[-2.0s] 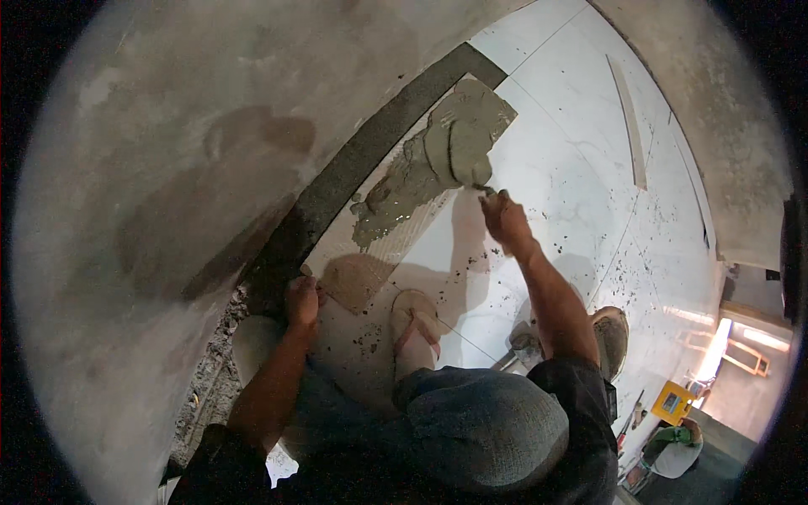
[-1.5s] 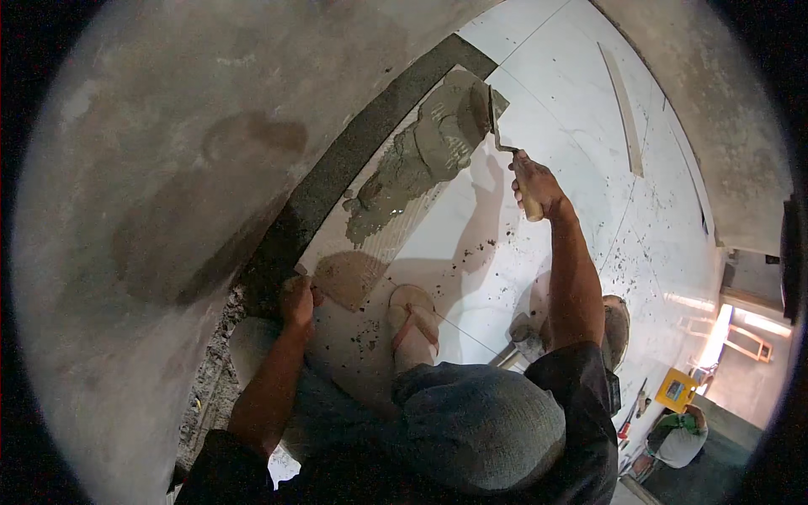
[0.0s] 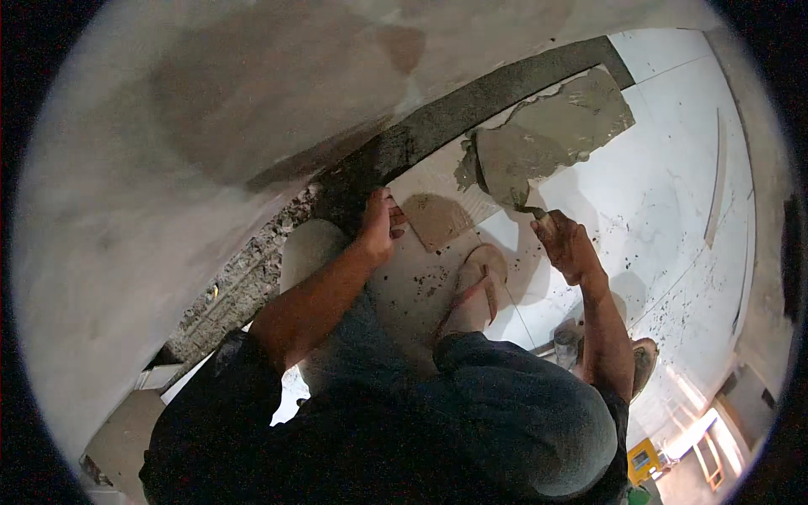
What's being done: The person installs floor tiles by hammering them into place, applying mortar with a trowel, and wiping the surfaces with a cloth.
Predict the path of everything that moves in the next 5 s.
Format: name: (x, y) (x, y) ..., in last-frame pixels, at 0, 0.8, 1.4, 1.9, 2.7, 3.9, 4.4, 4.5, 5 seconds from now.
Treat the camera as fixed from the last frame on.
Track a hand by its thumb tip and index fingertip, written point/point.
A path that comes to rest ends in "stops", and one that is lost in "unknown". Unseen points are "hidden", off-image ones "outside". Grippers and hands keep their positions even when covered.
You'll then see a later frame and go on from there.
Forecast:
wooden-handled mortar trowel: (513, 192) (493, 212) (482, 221) (495, 228) (494, 191) (563, 144) (580, 133) (591, 122) (610, 108)
left hand: (384, 188)/(398, 198) (388, 182)/(402, 190) (387, 176)/(405, 181) (391, 179)/(406, 185) (372, 175)/(398, 183) (381, 188)/(387, 188) (376, 192)/(382, 190) stops
right hand: (537, 230)/(542, 223) (523, 251)/(538, 235) (513, 259)/(523, 241) (529, 263)/(539, 245) (525, 225)/(541, 210) (575, 167)/(588, 170) (597, 158)/(611, 155) (605, 148)/(618, 147) (619, 129)/(629, 139)

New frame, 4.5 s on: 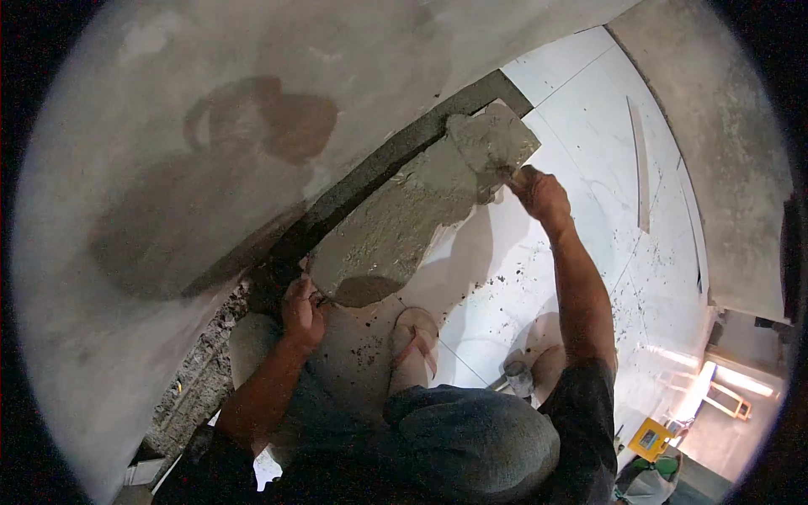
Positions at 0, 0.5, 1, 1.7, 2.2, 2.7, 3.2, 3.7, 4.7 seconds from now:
rectangular white floor tile: (420, 206) (422, 202) (418, 200) (411, 202) (410, 191) (405, 196) (413, 198) (418, 205) (413, 205)
wooden-handled mortar trowel: (492, 162) (512, 140) (516, 137) (522, 165) (505, 208) (464, 206) (460, 269) (483, 312) (400, 318)
left hand: (305, 281)/(309, 275) (301, 283)/(307, 276) (300, 285)/(309, 279) (293, 276)/(293, 270) (283, 257)/(282, 251) (281, 253)/(284, 248) (301, 260)/(293, 246) (290, 255)/(300, 252) (300, 248)/(315, 243)
right hand: (510, 183)/(525, 177) (524, 158)/(537, 164) (522, 147)/(529, 171) (541, 188)/(541, 199) (526, 242)/(529, 239) (491, 254)/(497, 244) (484, 316)/(492, 301) (494, 351)/(501, 336) (423, 344)/(436, 323)

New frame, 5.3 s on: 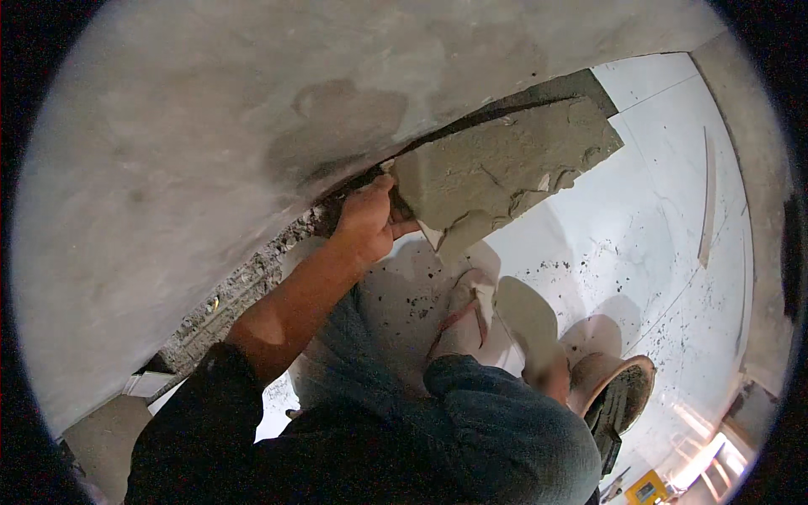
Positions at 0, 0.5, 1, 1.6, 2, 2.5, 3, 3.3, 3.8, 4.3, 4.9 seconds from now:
wooden-handled mortar trowel: (533, 331) (475, 248) (592, 153) (543, 204) (594, 148) (520, 193) (580, 171) (586, 159) (607, 156) (635, 191) (569, 136)
left hand: (386, 177)/(401, 180) (375, 200)/(390, 203) (363, 210)/(372, 211) (379, 221)/(373, 205) (372, 211)/(370, 205) (365, 217)/(373, 217) (368, 211)/(375, 211) (375, 221)/(375, 213) (371, 214)/(378, 212) (362, 202)/(369, 199) (373, 224)/(374, 221)
right hand: (527, 363)/(540, 341) (520, 287)/(519, 275) (612, 177)/(609, 187) (570, 223)/(561, 226) (602, 177)/(596, 171) (553, 211)/(545, 217) (595, 202)/(591, 201) (604, 181)/(600, 191) (616, 175)/(614, 185) (649, 202)/(643, 218) (586, 153)/(583, 156)

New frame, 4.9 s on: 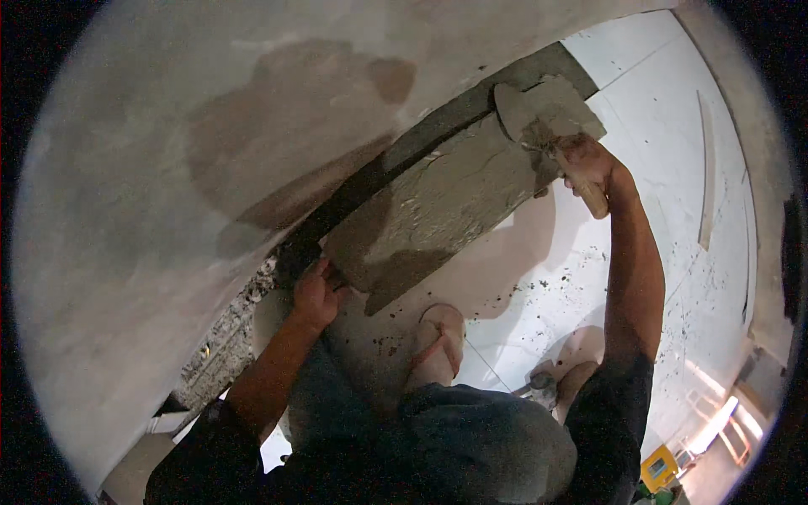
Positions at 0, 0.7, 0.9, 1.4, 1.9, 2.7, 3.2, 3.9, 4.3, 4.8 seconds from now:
rectangular white floor tile: (461, 189) (459, 192) (454, 193) (437, 202) (429, 209) (432, 199) (422, 205) (439, 202) (452, 187) (458, 210)
wooden-handled mortar trowel: (537, 134) (391, 252) (373, 285) (425, 321) (435, 321) (408, 299) (379, 295) (349, 281) (421, 266) (479, 198)
left hand: (328, 266)/(332, 258) (315, 247)/(346, 249) (311, 243)/(342, 244) (311, 240)/(343, 240) (308, 237)/(344, 241) (304, 237)/(341, 241) (295, 238)/(346, 245) (290, 253)/(345, 244) (294, 241)/(357, 247) (301, 243)/(341, 252)
right hand: (558, 154)/(556, 156) (408, 271)/(417, 255) (409, 313)/(419, 300) (473, 358)/(459, 335) (458, 370)/(459, 352) (464, 355)/(461, 332) (433, 318)/(455, 293) (422, 338)/(425, 301) (475, 294)/(489, 268) (522, 226)/(533, 238)

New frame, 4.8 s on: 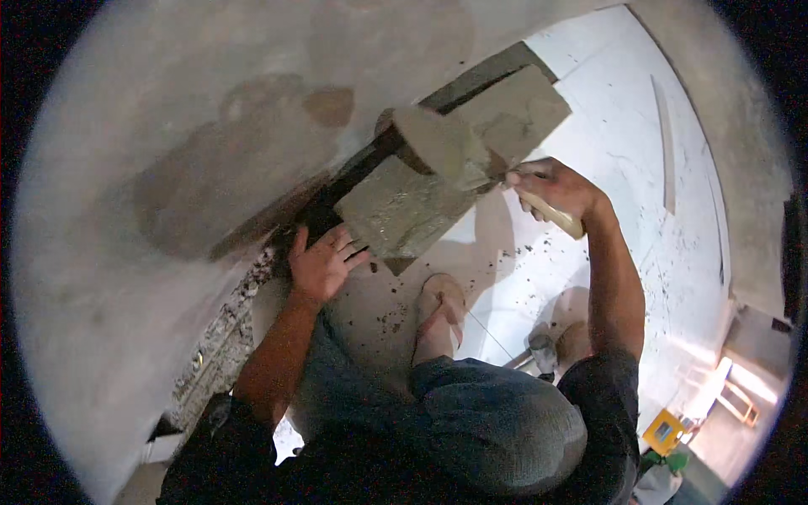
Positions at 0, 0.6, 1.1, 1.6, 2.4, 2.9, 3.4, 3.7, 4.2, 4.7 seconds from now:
rectangular white floor tile: (448, 183) (454, 156) (454, 158) (449, 148) (439, 144) (437, 138) (456, 132) (445, 149) (446, 144) (440, 143)
wooden-handled mortar trowel: (470, 164) (611, 408) (684, 294) (603, 136) (594, 137) (536, 196) (507, 259) (641, 372) (611, 382) (615, 379)
left hand: (303, 225)/(344, 229) (307, 219)/(340, 216) (341, 225)/(347, 225) (313, 216)/(322, 213) (315, 214)/(321, 211) (328, 234)/(323, 210) (335, 209)/(340, 197) (329, 204)/(335, 200) (325, 209)/(334, 206) (310, 223)/(318, 223)
right hand: (510, 180)/(517, 195) (610, 438)/(613, 430) (653, 331)/(650, 330) (586, 150)/(583, 154) (574, 163)/(575, 163) (523, 250)/(533, 230) (531, 318)/(523, 298) (621, 399)/(618, 393) (600, 392)/(600, 396) (583, 122)/(600, 92)

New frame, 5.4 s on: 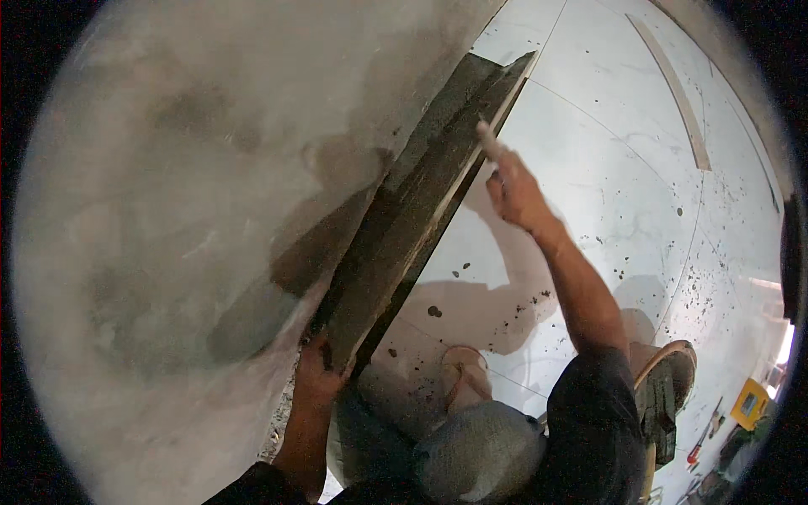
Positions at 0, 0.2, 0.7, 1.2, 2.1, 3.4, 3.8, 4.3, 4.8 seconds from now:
rectangular white floor tile: (417, 215) (415, 210) (414, 213) (417, 220) (421, 208) outside (576, 110) (484, 231) (452, 202)
left hand: (343, 348)/(337, 325) (331, 333)/(337, 325) (332, 322)/(339, 323) (326, 312)/(330, 310) (284, 307)/(295, 292) outside unknown
right hand: (499, 179)/(482, 127) (434, 271)/(400, 228) (391, 392)/(352, 378) (675, 382)/(689, 367) (538, 118)/(534, 99) (594, 13)/(597, 15) (676, 108)/(632, 84) (557, 185)/(529, 171) (532, 167)/(510, 176)

